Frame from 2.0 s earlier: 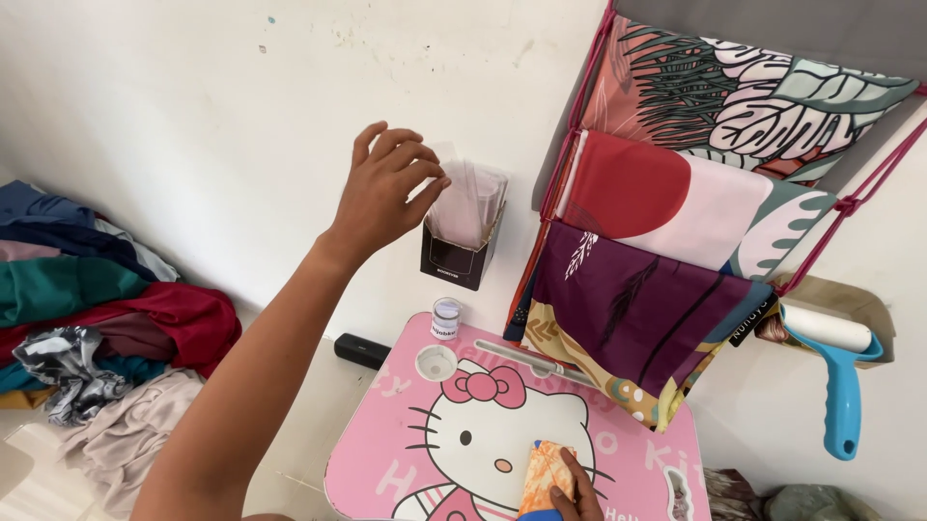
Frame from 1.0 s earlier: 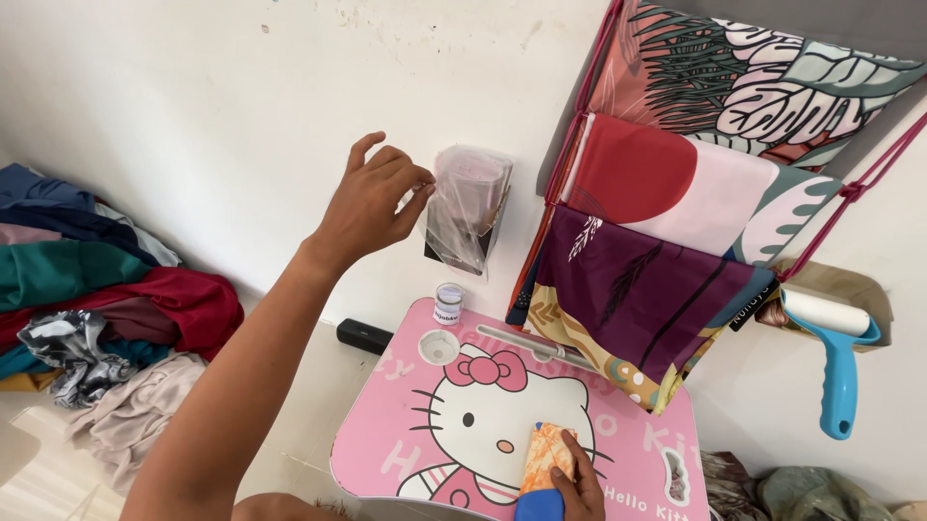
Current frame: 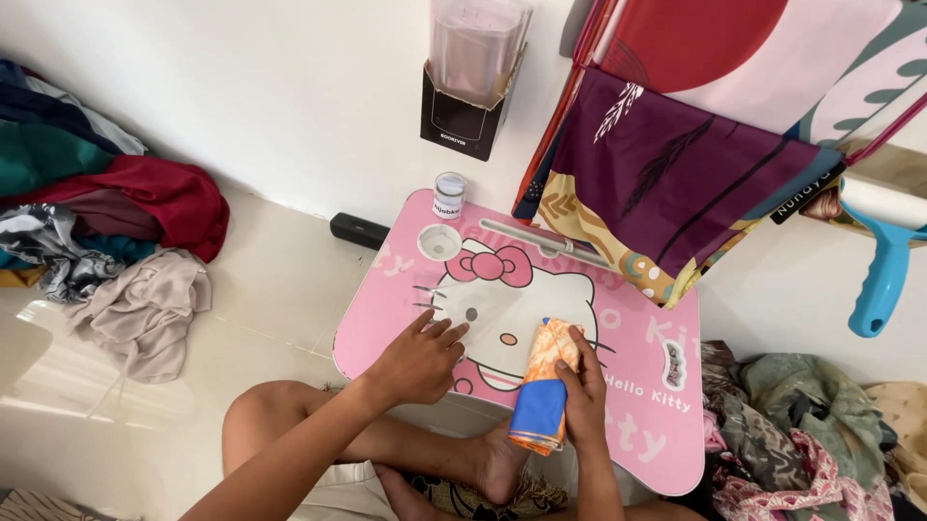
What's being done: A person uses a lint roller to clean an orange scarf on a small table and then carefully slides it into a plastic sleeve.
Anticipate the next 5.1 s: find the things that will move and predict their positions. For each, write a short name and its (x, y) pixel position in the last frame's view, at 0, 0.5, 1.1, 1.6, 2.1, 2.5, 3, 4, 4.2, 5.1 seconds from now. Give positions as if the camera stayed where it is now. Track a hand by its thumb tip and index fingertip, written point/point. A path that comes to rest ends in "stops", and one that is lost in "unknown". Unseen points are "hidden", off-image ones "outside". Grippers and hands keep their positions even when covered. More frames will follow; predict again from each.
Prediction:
folded orange and blue scarf: (546, 386) (547, 387) (547, 388) (546, 386) (547, 384) (546, 384) (553, 379) (532, 402) (525, 411) (501, 456)
clear plastic sleeve: (475, 307) (481, 301) (471, 304) (479, 315) (473, 311) (481, 313) (488, 315) (484, 310) (479, 313) (423, 355)
left hand: (448, 370)/(454, 351) (464, 337)/(465, 329) (460, 335)/(488, 312) (492, 362)/(515, 332) (491, 358)/(509, 333) (486, 371)/(508, 341) (497, 349)/(509, 338) (490, 354)/(516, 325) (474, 371)/(507, 337) (434, 396)/(441, 406)
right hand: (560, 362)/(572, 330) (560, 363)/(572, 331) (561, 364)/(573, 332) (561, 365)/(574, 328) (561, 365)/(577, 329) (560, 363)/(576, 328) (571, 362)/(593, 329) (543, 375)/(548, 341) (533, 381)/(541, 347) (503, 423)/(503, 383)

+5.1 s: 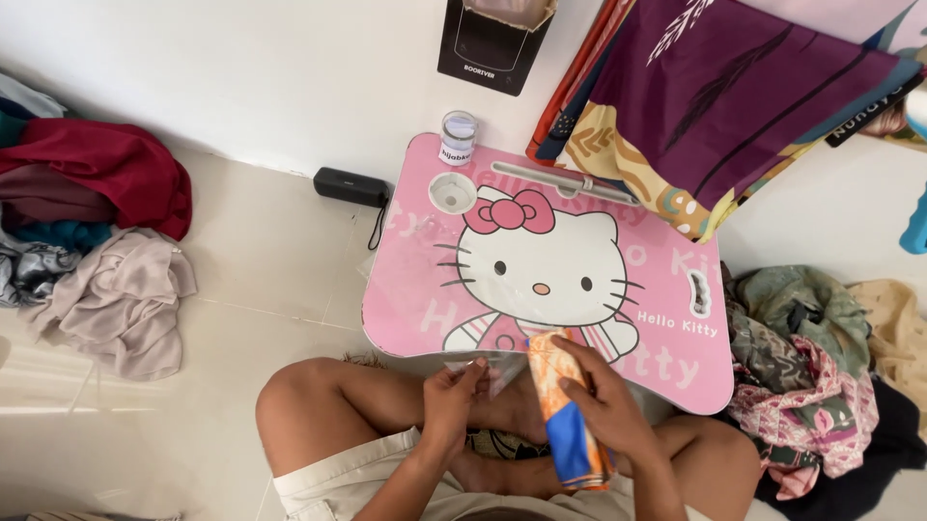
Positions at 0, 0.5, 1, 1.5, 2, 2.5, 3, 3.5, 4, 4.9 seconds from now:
folded orange and blue scarf: (566, 411) (584, 414) (547, 404) (561, 400) (568, 367) (587, 365) (586, 366) (580, 364) (579, 373) (576, 391)
clear plastic sleeve: (463, 318) (451, 291) (479, 292) (513, 308) (514, 302) (515, 291) (527, 292) (534, 295) (552, 338) (574, 386)
left hand: (483, 359)/(490, 367) (472, 334)/(481, 349) (504, 335)/(504, 357) (548, 344)/(552, 336) (546, 327)/(542, 319) (566, 323)/(569, 328) (596, 343)/(588, 324) (585, 334)/(569, 309) (536, 344)/(565, 342) (570, 360)/(578, 364)
right hand: (564, 379)/(556, 338) (584, 382)/(577, 336) (542, 370)/(536, 330) (559, 374)/(584, 305) (593, 408)/(600, 366) (616, 402)/(619, 362) (616, 399)/(616, 362) (609, 396)/(609, 361) (607, 403)/(613, 369) (597, 421)/(616, 383)

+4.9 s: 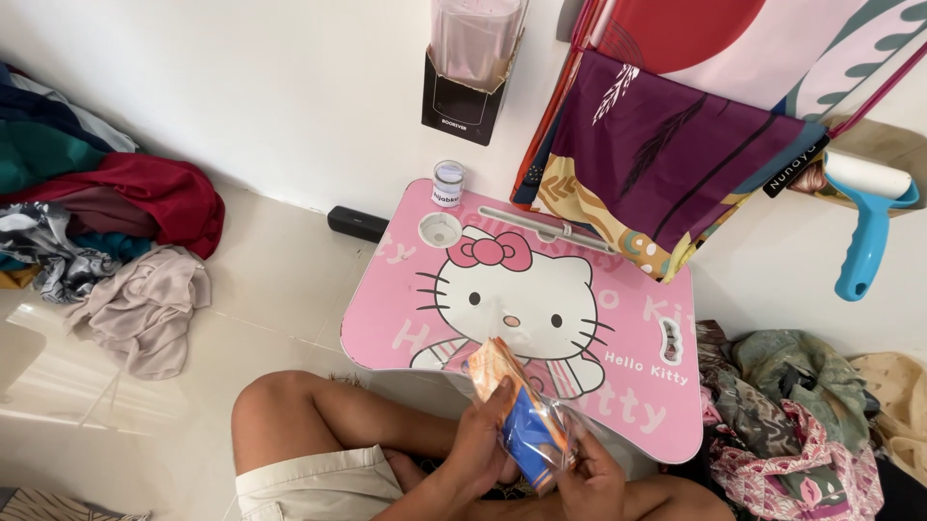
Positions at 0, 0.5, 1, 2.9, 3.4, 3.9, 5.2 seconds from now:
folded orange and blue scarf: (521, 414) (522, 396) (519, 380) (524, 390) stops
clear plastic sleeve: (520, 410) (529, 404) (539, 401) (534, 404) (538, 403) stops
left hand: (510, 378)/(522, 385) (500, 354)/(527, 352) (507, 349)/(528, 346) (516, 358)/(531, 344) (508, 355)/(542, 350) (480, 363)/(545, 354) (509, 351)/(549, 351)

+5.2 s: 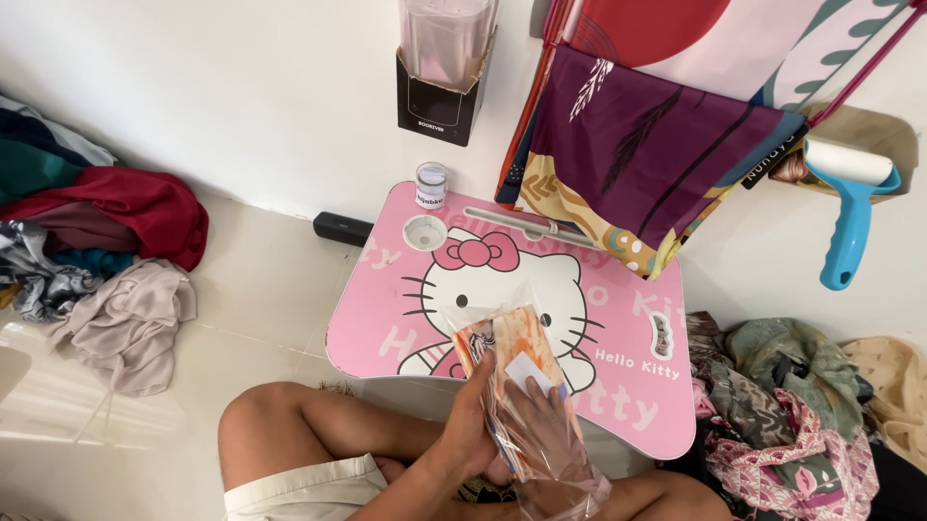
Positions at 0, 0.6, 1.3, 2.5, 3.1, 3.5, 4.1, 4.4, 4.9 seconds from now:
folded orange and blue scarf: (517, 386) (519, 387) (535, 370) (514, 370) (518, 371) (515, 365) (543, 330) stops
clear plastic sleeve: (527, 405) (529, 407) (538, 388) (522, 386) (525, 389) (523, 378) (547, 344) stops
small white hijabku label: (527, 373) (533, 373) (547, 358) (539, 372) (510, 364) (495, 363) (532, 316) (528, 316) (528, 308)
left hand: (490, 350)/(532, 349) (510, 368)/(520, 363) (491, 324)/(535, 325) (472, 349)/(510, 335) (470, 350)/(519, 336) (464, 337)/(517, 324) (524, 382)/(509, 339) (542, 398)/(520, 347) (536, 398)/(512, 348)
right hand: (506, 423)/(517, 387) (507, 442)/(505, 399) (528, 413)/(519, 382) (536, 393)/(556, 359) (498, 422)/(516, 367) (522, 433)/(507, 388) (539, 387)/(548, 349) (526, 388)/(524, 350) (518, 382)/(518, 337)

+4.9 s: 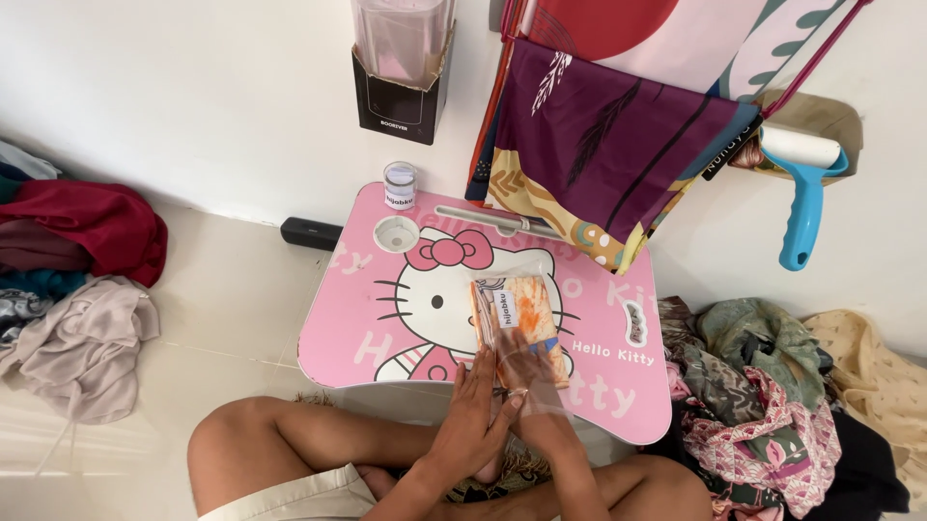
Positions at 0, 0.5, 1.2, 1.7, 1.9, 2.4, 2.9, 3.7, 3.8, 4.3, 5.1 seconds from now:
folded orange and blue scarf: (519, 331) (516, 339) (507, 380) (503, 377) (499, 370) (498, 372) (502, 365) (491, 338) (474, 330) (481, 350) (503, 397)
clear plastic sleeve: (521, 344) (519, 352) (513, 401) (512, 397) (509, 387) (507, 387) (512, 391) (500, 363) (487, 350) (497, 364) (520, 399)
small white hijabku label: (505, 308) (503, 316) (491, 357) (492, 350) (497, 343) (499, 346) (503, 338) (489, 311) (464, 311) (464, 329) (480, 395)
left hand: (518, 400)/(492, 350) (487, 387)/(476, 353) (472, 382)/(499, 388) (478, 377)/(503, 377) (486, 374)/(501, 371) (500, 385)/(502, 368) (514, 383)/(509, 365) (487, 360)/(488, 348) (493, 364)/(496, 352) (457, 371)/(475, 397) (463, 429)/(464, 412)
right hand: (500, 384)/(497, 339) (503, 401)/(512, 346) (488, 428)/(486, 391) (488, 447)/(490, 377) (487, 438)/(502, 369) (499, 425)/(508, 378) (501, 397)/(506, 365) (507, 419)/(494, 379) (522, 425)/(506, 392) (518, 436)/(498, 426) (529, 414)/(533, 406)

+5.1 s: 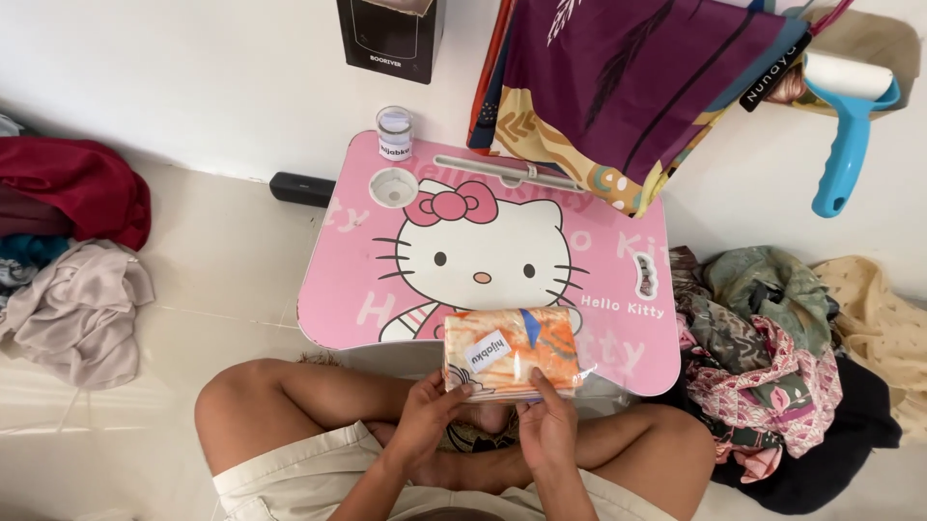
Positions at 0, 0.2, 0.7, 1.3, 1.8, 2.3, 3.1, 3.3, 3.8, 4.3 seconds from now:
folded orange and blue scarf: (510, 353) (509, 354) (501, 367) (513, 298) (513, 294) (511, 283) (509, 288) (510, 289) (509, 291) (504, 311)
clear plastic sleeve: (527, 355) (531, 355) (510, 349) (511, 324) (508, 318) (506, 305) (508, 297) (510, 291) (509, 294) (504, 312)
small white hijabku label: (487, 352) (480, 356) (488, 405) hidden hidden hidden hidden hidden hidden hidden
left hand: (470, 386)/(471, 369) (471, 395)/(463, 380) (499, 357)/(490, 322) (469, 336)/(488, 317) (464, 346)/(477, 334) (462, 333)/(480, 326) (458, 337)/(463, 335) (457, 333)/(458, 327) (453, 332)/(467, 335) (472, 373)/(469, 349)
right hand: (537, 370)/(541, 361) (532, 369)/(548, 348) (532, 371)/(537, 340) (523, 362)/(533, 320) (540, 356)/(534, 335) (545, 352)/(537, 339) (559, 355)/(548, 338) (551, 347)/(559, 327) (553, 341)/(555, 348) (538, 375)/(533, 364)

